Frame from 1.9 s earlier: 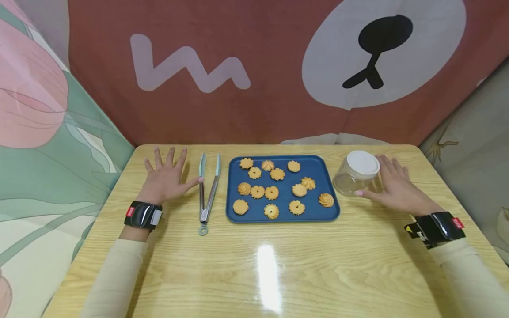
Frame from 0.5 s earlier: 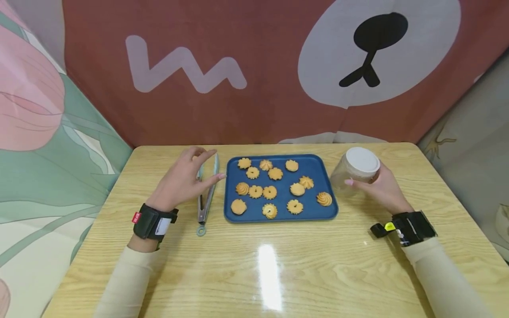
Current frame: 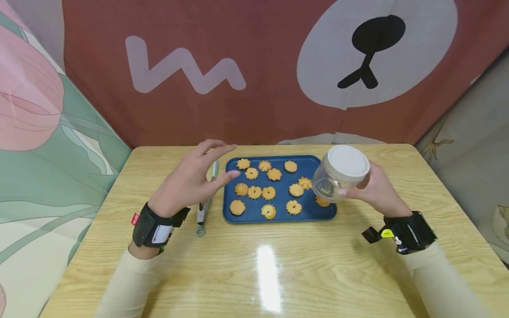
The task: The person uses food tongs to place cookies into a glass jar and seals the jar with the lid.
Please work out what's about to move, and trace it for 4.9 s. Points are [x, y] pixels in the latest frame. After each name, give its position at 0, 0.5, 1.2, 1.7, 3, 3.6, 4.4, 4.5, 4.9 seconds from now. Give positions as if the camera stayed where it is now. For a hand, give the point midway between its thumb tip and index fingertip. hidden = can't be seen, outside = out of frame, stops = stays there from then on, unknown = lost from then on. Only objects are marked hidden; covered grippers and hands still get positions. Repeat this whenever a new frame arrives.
clear glass jar: [334, 179] [304, 221] [293, 240] [293, 236] [302, 247] [298, 229] [299, 228] [301, 235] [299, 231]
white round jar lid: [348, 162] [308, 201] [293, 232] [292, 225] [298, 243] [292, 221] [294, 219] [295, 229] [291, 223]
left hand: [238, 163] [284, 206] [316, 250] [313, 235] [320, 255] [311, 228] [308, 227] [308, 236] [304, 229]
right hand: [343, 174] [308, 211] [291, 241] [287, 230] [297, 250] [289, 227] [292, 223] [293, 231] [290, 227]

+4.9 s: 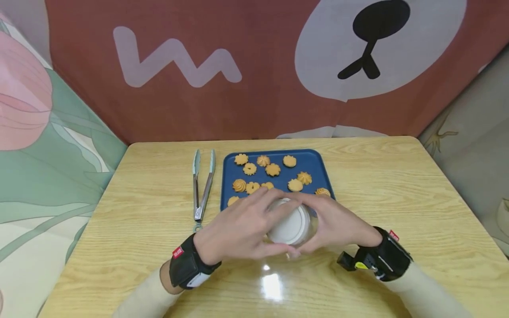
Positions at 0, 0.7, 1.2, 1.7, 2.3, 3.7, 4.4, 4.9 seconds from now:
clear glass jar: [296, 230] [296, 217] [295, 229] [297, 219] [304, 201] [349, 162] stops
white round jar lid: [287, 222] [278, 210] [280, 221] [277, 214] [273, 198] [294, 246] stops
left hand: [301, 228] [295, 209] [293, 233] [292, 210] [286, 191] [301, 246] stops
right hand: [287, 226] [283, 213] [283, 224] [285, 219] [297, 204] [349, 154] stops

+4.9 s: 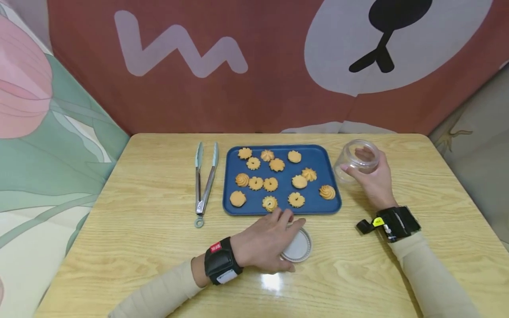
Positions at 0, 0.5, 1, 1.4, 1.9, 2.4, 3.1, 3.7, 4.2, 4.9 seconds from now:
metal tongs with light blue tips: [205, 180] [205, 180] [205, 180] [205, 180] [208, 178] [218, 183] [222, 181] [215, 170] [226, 151] [241, 173]
left hand: [303, 247] [292, 211] [228, 158] [216, 177] [216, 174] [218, 173] [219, 168] [213, 165] [225, 150] [236, 171]

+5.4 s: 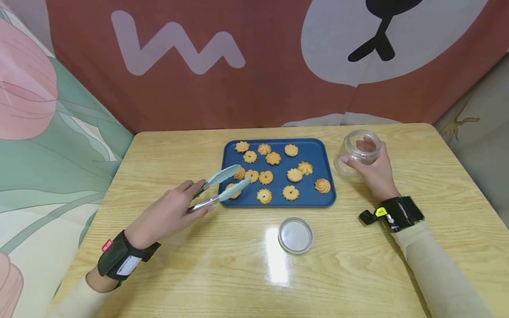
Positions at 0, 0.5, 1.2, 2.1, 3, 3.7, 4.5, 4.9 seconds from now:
metal tongs with light blue tips: [209, 193] [208, 201] [210, 202] [214, 199] [250, 178] [276, 166] [307, 154] [319, 152]
round golden cookie: [233, 191] [233, 191] [232, 190] [238, 186] [273, 165] [301, 155] [331, 144] [342, 143]
left hand: [211, 197] [209, 206] [211, 206] [215, 203] [249, 182] [277, 169] [305, 158] [317, 156]

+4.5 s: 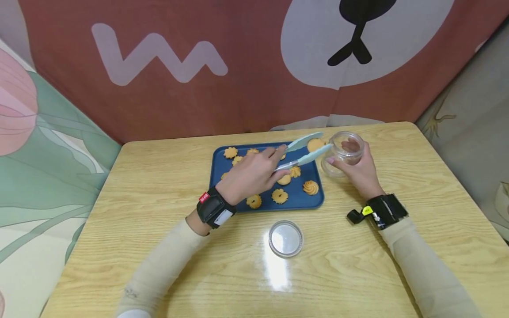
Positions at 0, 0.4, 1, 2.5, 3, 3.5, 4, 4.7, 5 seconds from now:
metal tongs with light blue tips: [292, 156] [304, 154] [321, 150] [316, 148] [279, 162] [263, 173] [259, 181] stops
round golden cookie: [316, 146] [327, 144] [344, 139] [333, 167] stops
left hand: [291, 161] [302, 157] [321, 151] [310, 151] [276, 165] [264, 175] [262, 184] stops

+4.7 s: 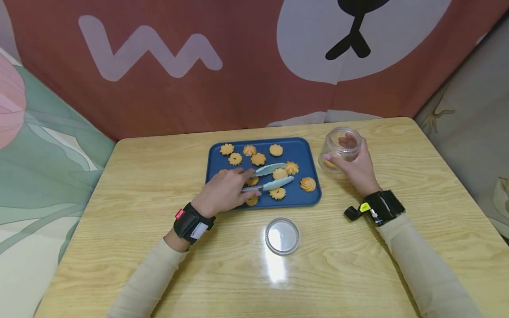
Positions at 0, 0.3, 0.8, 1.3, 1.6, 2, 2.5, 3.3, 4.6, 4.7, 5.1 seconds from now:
metal tongs with light blue tips: [258, 181] [258, 181] [257, 179] [257, 175] [258, 172] [263, 168] [275, 161] [307, 149] [320, 139] stops
round golden cookie: [280, 174] [279, 173] [279, 172] [281, 166] [282, 162] [288, 159] [300, 151] [335, 142] hidden hidden hidden
left hand: [260, 185] [259, 185] [259, 183] [260, 178] [260, 176] [265, 171] [275, 164] [308, 152] [322, 141] [322, 141] [318, 139]

